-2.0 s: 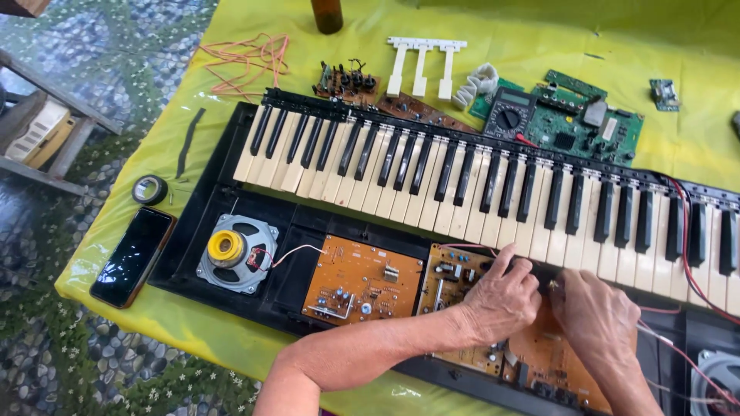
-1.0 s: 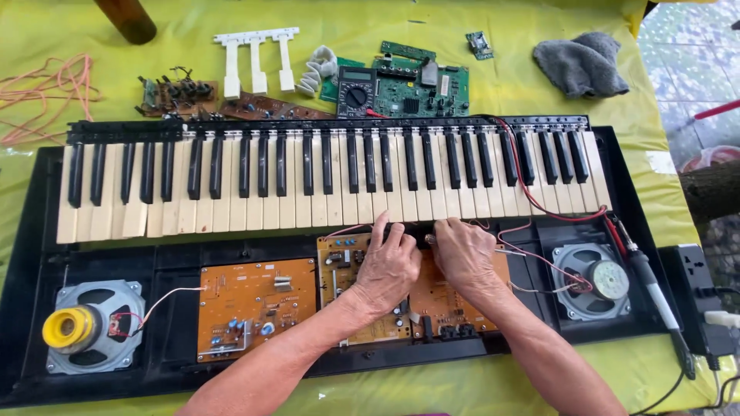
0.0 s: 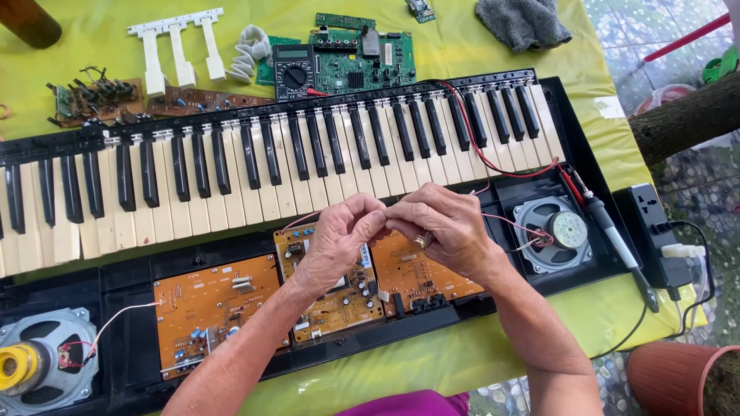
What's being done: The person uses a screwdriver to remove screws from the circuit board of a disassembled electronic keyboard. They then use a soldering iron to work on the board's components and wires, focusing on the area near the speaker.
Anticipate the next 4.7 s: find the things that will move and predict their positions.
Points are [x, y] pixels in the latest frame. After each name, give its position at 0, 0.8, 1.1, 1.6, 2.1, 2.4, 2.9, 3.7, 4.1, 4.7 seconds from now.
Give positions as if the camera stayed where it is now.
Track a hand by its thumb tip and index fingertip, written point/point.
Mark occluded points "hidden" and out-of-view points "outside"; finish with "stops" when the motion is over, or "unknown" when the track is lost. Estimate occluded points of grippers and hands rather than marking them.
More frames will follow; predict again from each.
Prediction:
small clear-handled screwdriver with metal cap: [423, 239] [461, 273] [456, 266] [436, 276] [434, 274] [435, 280] [431, 285] [433, 285] [464, 278] [456, 292]
left hand: [386, 213]/[391, 220] [435, 259]/[436, 267] [396, 288]/[393, 287] [376, 283]/[378, 278] [372, 285]/[374, 281] [371, 284]/[375, 278] [364, 283]/[378, 276] [370, 277]/[378, 278] [387, 272]/[387, 271] [403, 268]/[396, 270]
right hand: [392, 213]/[389, 215] [432, 269]/[445, 269] [434, 269]/[441, 275] [409, 280]/[415, 269] [408, 271]/[413, 267] [407, 272]/[407, 271] [409, 269]/[409, 274] [408, 273]/[413, 274] [453, 272]/[450, 269] [434, 295]/[431, 286]

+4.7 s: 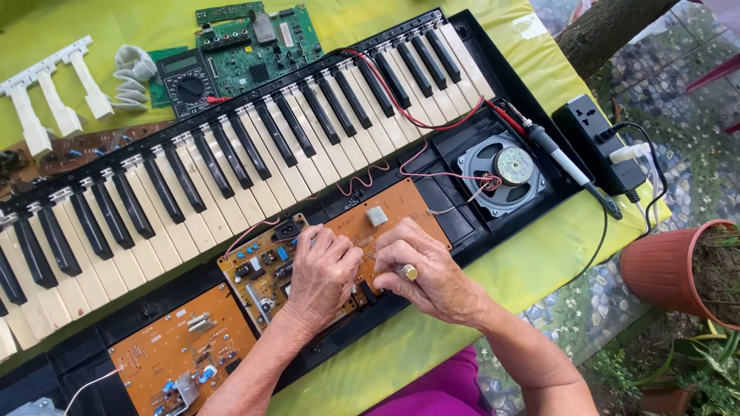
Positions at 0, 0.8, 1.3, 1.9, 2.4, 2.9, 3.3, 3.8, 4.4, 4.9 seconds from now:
small clear-handled screwdriver with metal cap: [399, 269] [401, 268] [376, 258] [371, 255] [366, 253] [362, 254] [358, 255] [353, 256] [359, 231] [367, 268]
right hand: [376, 280]/[375, 270] [381, 277]/[378, 270] [368, 263]/[370, 251] [371, 256]/[363, 253] [352, 258]/[357, 246] [351, 265]/[348, 261] [350, 250]/[355, 241] [357, 258]/[345, 252] [344, 239]/[346, 224] [347, 287]/[350, 271]

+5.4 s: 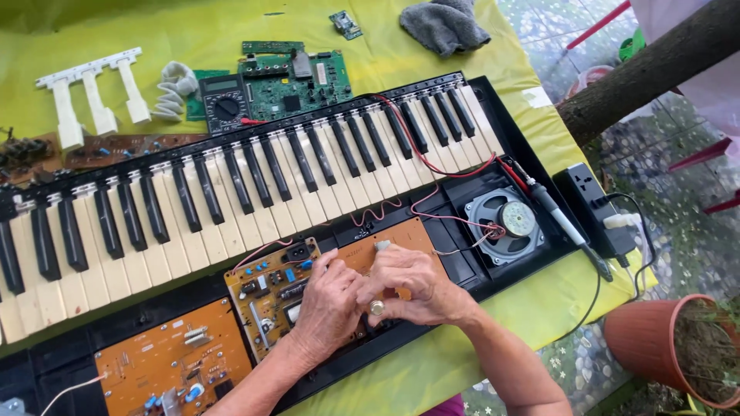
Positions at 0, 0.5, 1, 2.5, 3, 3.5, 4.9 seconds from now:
small clear-handled screwdriver with metal cap: [376, 309] [400, 213] [357, 229] [347, 236] [346, 220] [373, 216] [365, 218]
left hand: [362, 285]/[367, 286] [369, 290]/[365, 291] [362, 289]/[363, 289] [367, 292]/[361, 290] [355, 278]/[352, 276] [347, 264]/[335, 252] [343, 258]/[339, 243]
right hand: [363, 323]/[362, 302] [395, 216]/[392, 211] [356, 230]/[371, 228] [358, 238]/[361, 235] [322, 229]/[341, 225] [349, 228]/[360, 221] [339, 226]/[347, 224]

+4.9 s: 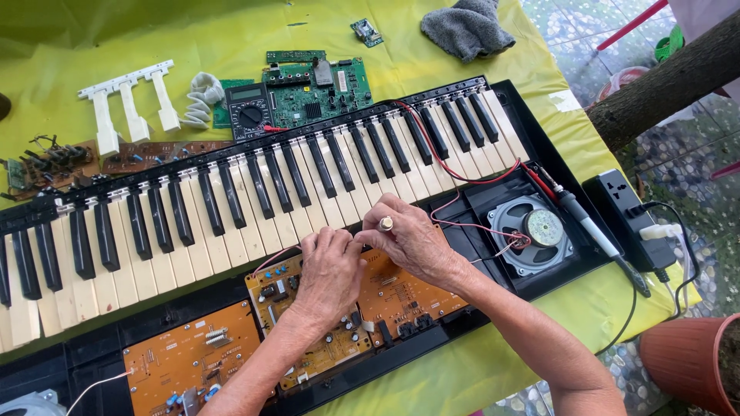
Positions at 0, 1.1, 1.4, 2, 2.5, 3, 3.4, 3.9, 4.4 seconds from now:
small clear-handled screwdriver with metal cap: [384, 225] [412, 230] [408, 230] [425, 253] [461, 267] [463, 286] [467, 300] [449, 290] [541, 278]
left hand: [362, 265]/[358, 249] [369, 246]/[364, 224] [371, 234]/[366, 233] [382, 235]/[389, 239] [393, 247]/[402, 247] [414, 258]/[421, 257] [415, 255]/[418, 258] [403, 250]/[404, 259] [413, 290]/[413, 297]
right hand: [358, 232]/[366, 230] [376, 235]/[380, 232] [376, 236]/[381, 232] [385, 240]/[385, 232] [430, 247]/[436, 250] [438, 259]/[432, 253] [435, 260]/[428, 237] [408, 265]/[408, 243] [522, 275]/[511, 274]

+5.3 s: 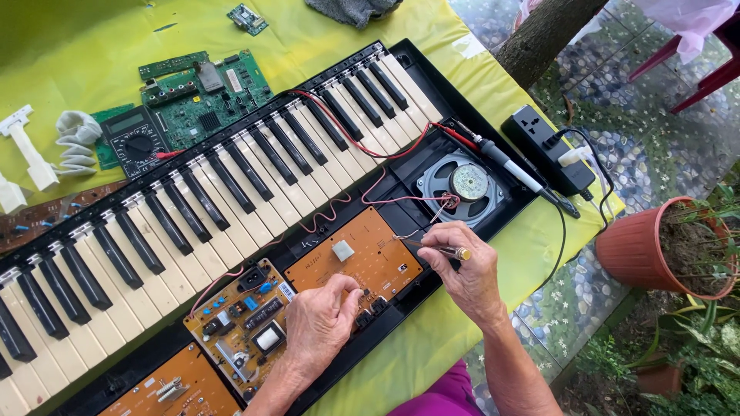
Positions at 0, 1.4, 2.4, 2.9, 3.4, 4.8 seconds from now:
small clear-handled screwdriver with metal cap: [446, 251] [424, 250] [434, 256] [411, 296] [432, 304] [428, 259]
left hand: [357, 291]/[353, 297] [353, 292]/[351, 296] [358, 289]/[355, 292] [368, 287]/[373, 289] [391, 276]/[397, 279] [348, 280]/[359, 278]
right hand: [421, 249]/[427, 244] [401, 241]/[409, 245] [408, 246]/[417, 250] [381, 286]/[375, 277] [399, 279]/[407, 273] [416, 264]/[422, 260]

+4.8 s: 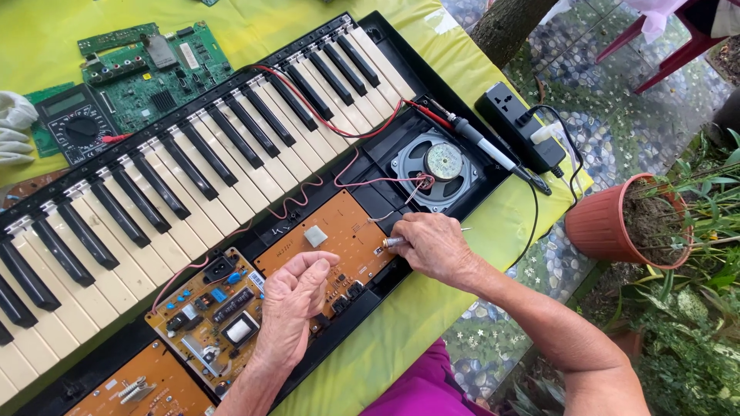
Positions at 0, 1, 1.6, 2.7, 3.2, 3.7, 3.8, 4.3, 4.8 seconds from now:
small clear-handled screwdriver with metal cap: [407, 239] [405, 231] [437, 255] [434, 254] [431, 251] [424, 252] [425, 250] [426, 252] [426, 244]
left hand: [325, 263]/[337, 261] [325, 265]/[336, 262] [373, 267]/[380, 262] [389, 256]/[396, 251] [388, 255]/[395, 251] [397, 251]/[403, 247] [399, 253]/[402, 250] stops
right hand: [395, 245]/[401, 240] [394, 253]/[405, 238] [416, 261]/[413, 241] [417, 259]/[414, 248] [417, 255]/[415, 245] [407, 251]/[420, 235] [410, 249]/[429, 234] [410, 252]/[426, 238] [414, 239]/[429, 224]

